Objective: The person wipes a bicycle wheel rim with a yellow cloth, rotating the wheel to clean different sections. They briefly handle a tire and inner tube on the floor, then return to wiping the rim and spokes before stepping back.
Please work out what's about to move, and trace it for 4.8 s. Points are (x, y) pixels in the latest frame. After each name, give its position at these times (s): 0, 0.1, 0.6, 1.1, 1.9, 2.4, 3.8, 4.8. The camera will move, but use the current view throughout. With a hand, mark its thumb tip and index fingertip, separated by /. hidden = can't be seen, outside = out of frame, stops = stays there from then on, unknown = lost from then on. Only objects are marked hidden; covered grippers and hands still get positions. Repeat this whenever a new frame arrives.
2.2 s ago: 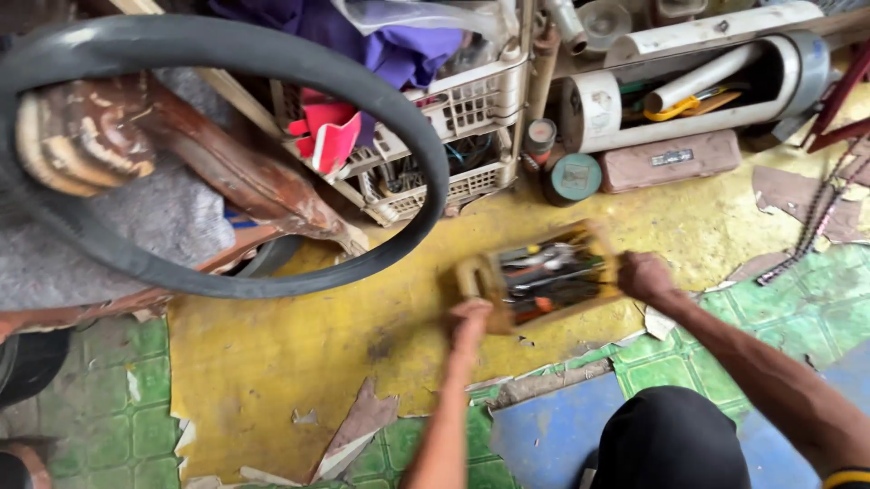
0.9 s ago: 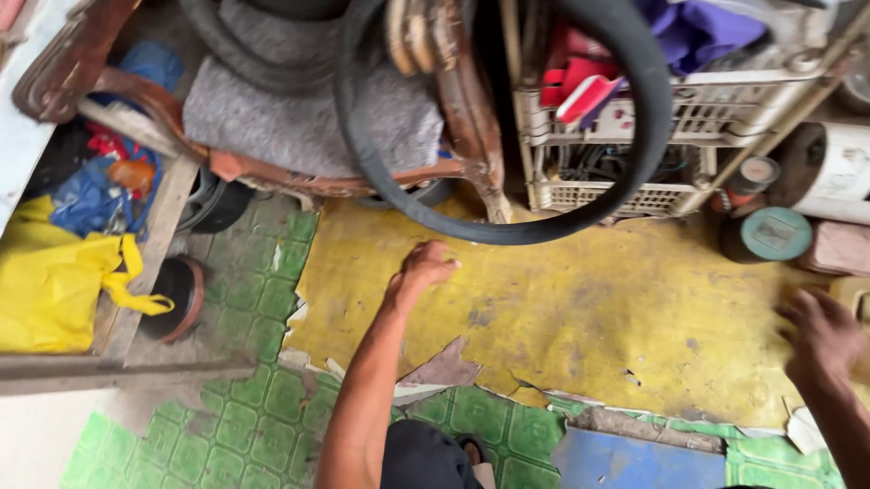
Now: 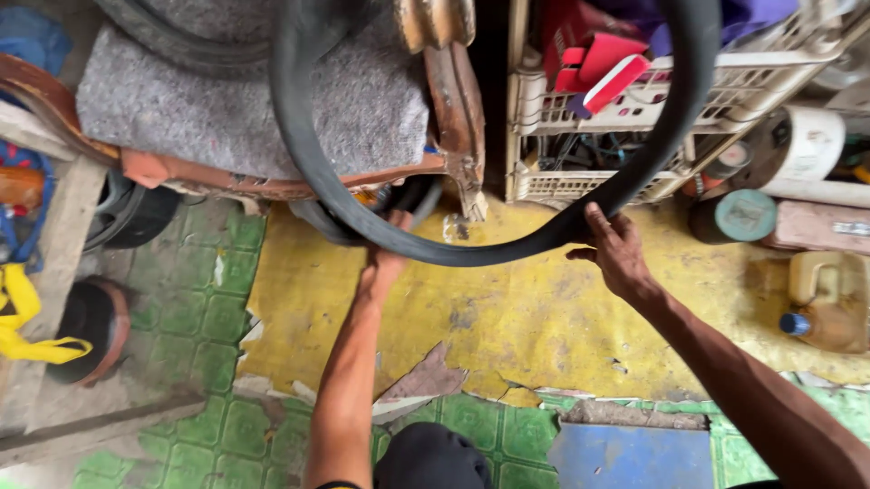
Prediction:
round black rubber basin: (367, 206) (373, 219) (459, 316) (513, 331) (548, 316) (529, 328) stops
left hand: (417, 215)/(416, 208) (427, 244)/(430, 228) (539, 393)/(546, 360) (477, 341)/(468, 292) (486, 278)/(472, 250) (473, 223)/(465, 222) (488, 267)/(450, 245) unknown
right hand: (590, 205)/(578, 213) (588, 209)/(574, 220) (544, 252)/(538, 223) (593, 282)/(605, 279) (637, 275)/(647, 261) (630, 309)/(628, 306) (701, 277)/(687, 295) unknown

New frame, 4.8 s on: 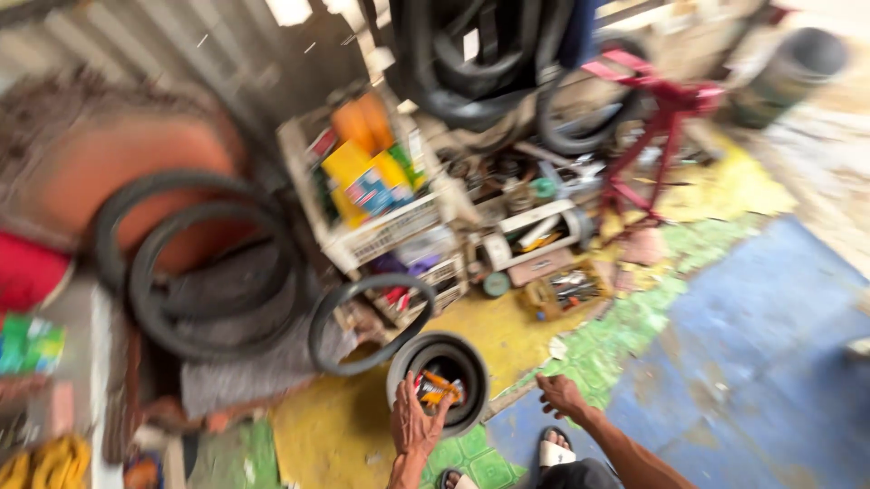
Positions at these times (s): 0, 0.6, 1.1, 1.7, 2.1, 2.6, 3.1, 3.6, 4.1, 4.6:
left hand: (449, 395)/(406, 371) (515, 431)/(472, 382) outside/(524, 449) outside outside outside outside outside outside outside
right hand: (531, 368)/(534, 384) (612, 430)/(604, 452) outside outside outside outside outside outside outside outside

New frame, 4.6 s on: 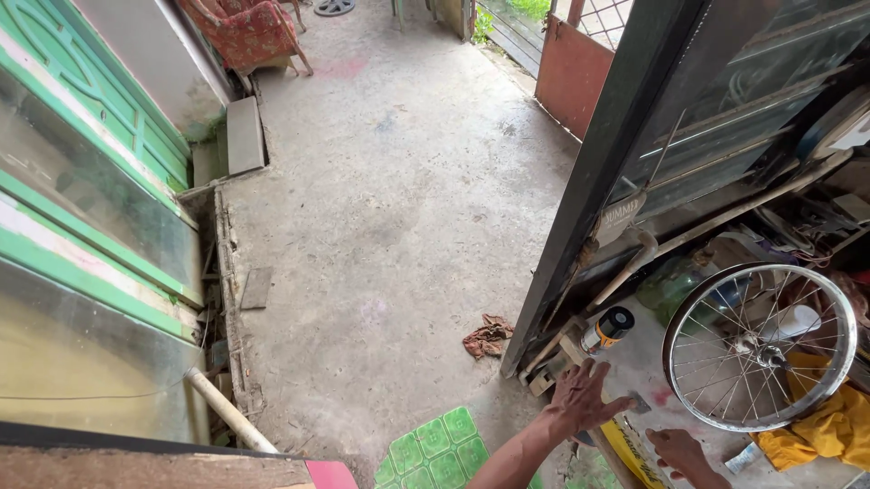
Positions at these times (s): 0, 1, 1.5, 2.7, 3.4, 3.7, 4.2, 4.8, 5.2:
silver spoked bicycle wheel: (759, 349) (759, 349) (759, 349) (775, 339) (762, 342) (778, 344) (836, 354) (867, 371) (868, 368)
small flat grey scraper: (744, 459) (744, 459) (744, 459) hidden (775, 470) (791, 466) (799, 433) (834, 377) (829, 368)
left hand: (632, 406)/(606, 368) (658, 410)/(630, 372) (662, 411)/(635, 369) (761, 290)/(728, 267) (747, 291)/(728, 282) (773, 295)/(753, 284) outside outside outside
right hand: (639, 426)/(648, 437) (661, 438)/(668, 459) (663, 444)/(672, 456) (771, 428)/(784, 436) (811, 449)/(812, 460) (847, 452)/(830, 445) (855, 425)/(848, 419) outside outside

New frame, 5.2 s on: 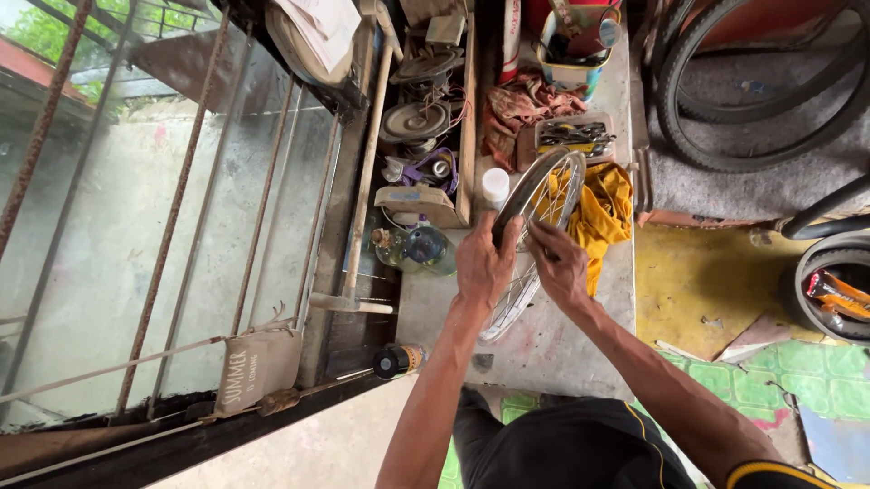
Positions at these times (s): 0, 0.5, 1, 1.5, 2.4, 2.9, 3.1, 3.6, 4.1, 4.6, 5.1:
small flat grey scraper: (531, 228) (530, 220) (531, 234) (536, 237) (518, 243) (513, 251) (526, 242) (521, 255) stops
left hand: (518, 220)/(507, 222) (517, 212)/(508, 208) (517, 211)/(506, 202) (516, 206)/(508, 206) (496, 202)/(498, 194) (503, 203)/(502, 204) (507, 203)/(502, 208) (514, 207)/(507, 214) (518, 206)/(514, 217) (524, 210)/(517, 221) (514, 209)/(510, 221)
right hand: (531, 245)/(532, 231) (526, 236)/(527, 220) (526, 236)/(528, 224) (533, 243)/(535, 230) (514, 257)/(511, 240) (512, 261)/(503, 246) (526, 252)/(522, 237) (517, 261)/(511, 244) (527, 261)/(524, 242) (527, 257)/(521, 244) (525, 261)/(512, 247)

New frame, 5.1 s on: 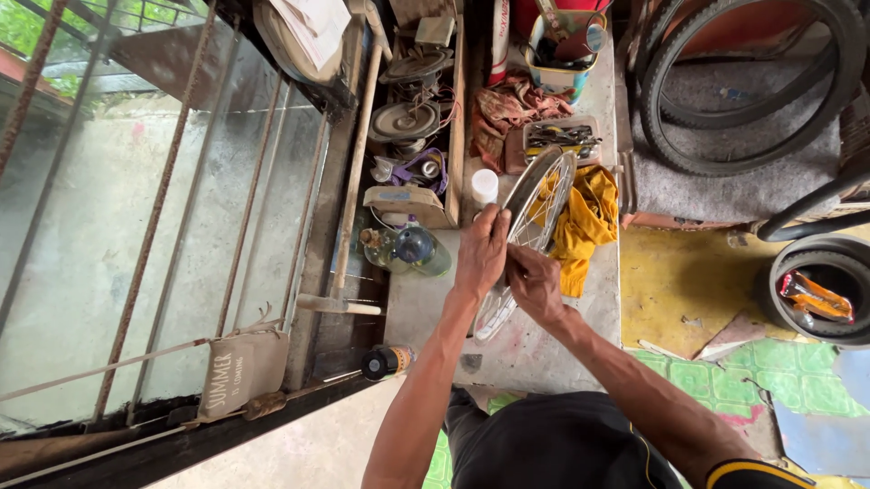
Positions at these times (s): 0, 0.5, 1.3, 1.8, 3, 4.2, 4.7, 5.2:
silver spoked bicycle wheel: (523, 240) (525, 238) (522, 251) (497, 292) (550, 306) (532, 292) stops
small flat grey scraper: (511, 250) (513, 249) hidden hidden hidden hidden hidden (553, 283)
left hand: (506, 210)/(501, 222) (508, 208)/(502, 215) (507, 222)/(499, 234) (498, 254)/(495, 262) (593, 277)/(561, 261) (570, 272)/(545, 254) stops
right hand: (515, 261)/(503, 248) (518, 259)/(510, 244) (516, 267)/(513, 252) (496, 302)/(506, 279) (558, 283)/(558, 272) (553, 280)/(547, 275) (549, 291)/(541, 282) (544, 293)/(553, 277)

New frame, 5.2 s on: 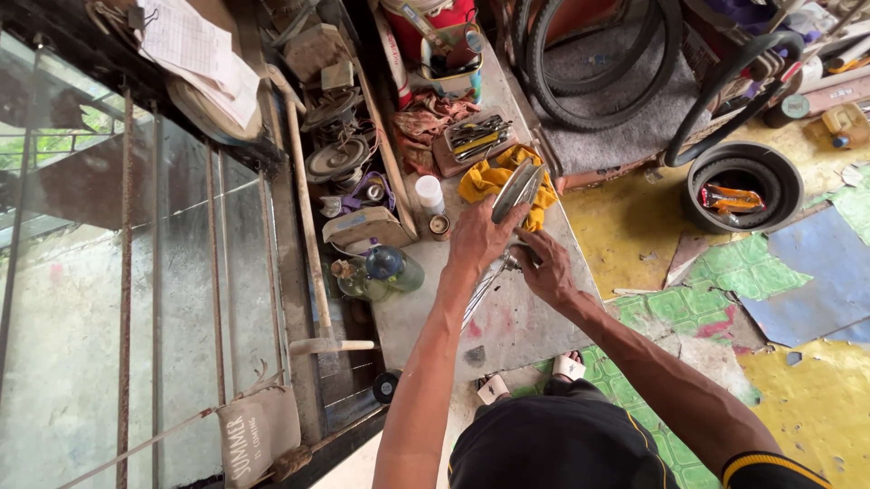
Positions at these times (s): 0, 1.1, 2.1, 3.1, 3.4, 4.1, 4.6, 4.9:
silver spoked bicycle wheel: (500, 242) (498, 239) (495, 246) (487, 249) stops
small flat grey scraper: (518, 236) (519, 244) hidden hidden hidden (491, 262) stops
left hand: (526, 207)/(499, 207) (523, 211)/(495, 209) (514, 221)/(488, 215) (500, 220)/(480, 209) (498, 223)/(476, 211) (507, 226)/(483, 221) (505, 222)/(485, 217) (500, 221)/(474, 217)
right hand: (514, 248)/(516, 231) (504, 244)/(508, 241) (506, 226)/(504, 223) (489, 240)/(493, 236) (489, 237)/(493, 233) (500, 266)/(498, 260) (484, 271)/(481, 261) (484, 270)/(479, 255)

